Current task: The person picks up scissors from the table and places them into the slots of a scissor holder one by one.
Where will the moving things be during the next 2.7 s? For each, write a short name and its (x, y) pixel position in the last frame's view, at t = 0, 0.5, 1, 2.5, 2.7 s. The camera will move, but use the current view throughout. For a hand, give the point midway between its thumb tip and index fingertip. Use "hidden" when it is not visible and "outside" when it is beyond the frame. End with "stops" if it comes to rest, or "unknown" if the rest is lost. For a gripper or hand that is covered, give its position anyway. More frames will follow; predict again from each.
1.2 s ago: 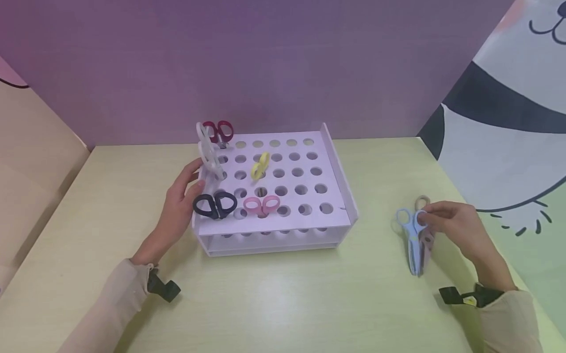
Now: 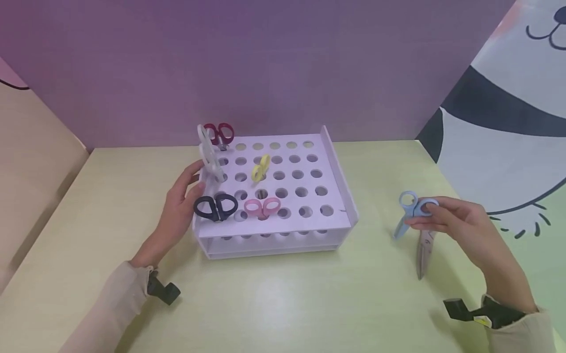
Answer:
small light blue scissors: (411, 213) (409, 202) (390, 186) (317, 139) hidden
right hand: (427, 207) (429, 196) (415, 182) (337, 132) unknown

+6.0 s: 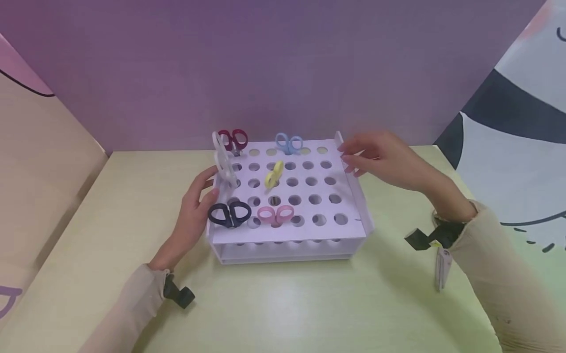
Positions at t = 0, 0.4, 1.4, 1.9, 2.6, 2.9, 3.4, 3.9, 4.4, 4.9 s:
large pale pink kitchen scissors: (444, 257) (444, 257) (444, 257) (444, 257) (448, 246) (441, 250) (432, 255) (428, 249) (438, 244) (441, 230)
right hand: (350, 158) (375, 171) (432, 207) (444, 216) (452, 216) (446, 222) (448, 230) (452, 222) (468, 211) (485, 201)

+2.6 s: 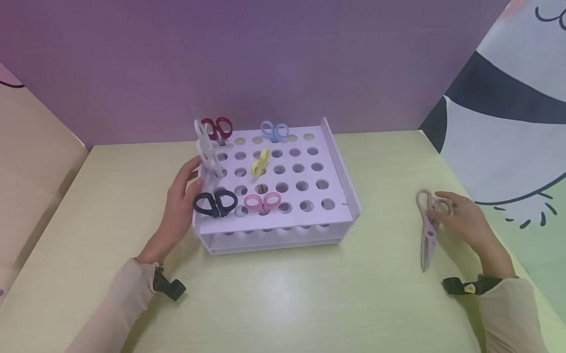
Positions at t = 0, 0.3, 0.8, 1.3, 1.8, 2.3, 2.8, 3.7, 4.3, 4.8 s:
large pale pink kitchen scissors: (431, 227) (424, 231) (416, 237) (412, 231) (421, 226) (423, 211) (435, 196) (391, 145) (342, 143) (334, 143)
right hand: (436, 200) (431, 206) (432, 214) (436, 206) (452, 194) (466, 183) (497, 163) (454, 106) (386, 109) (368, 105)

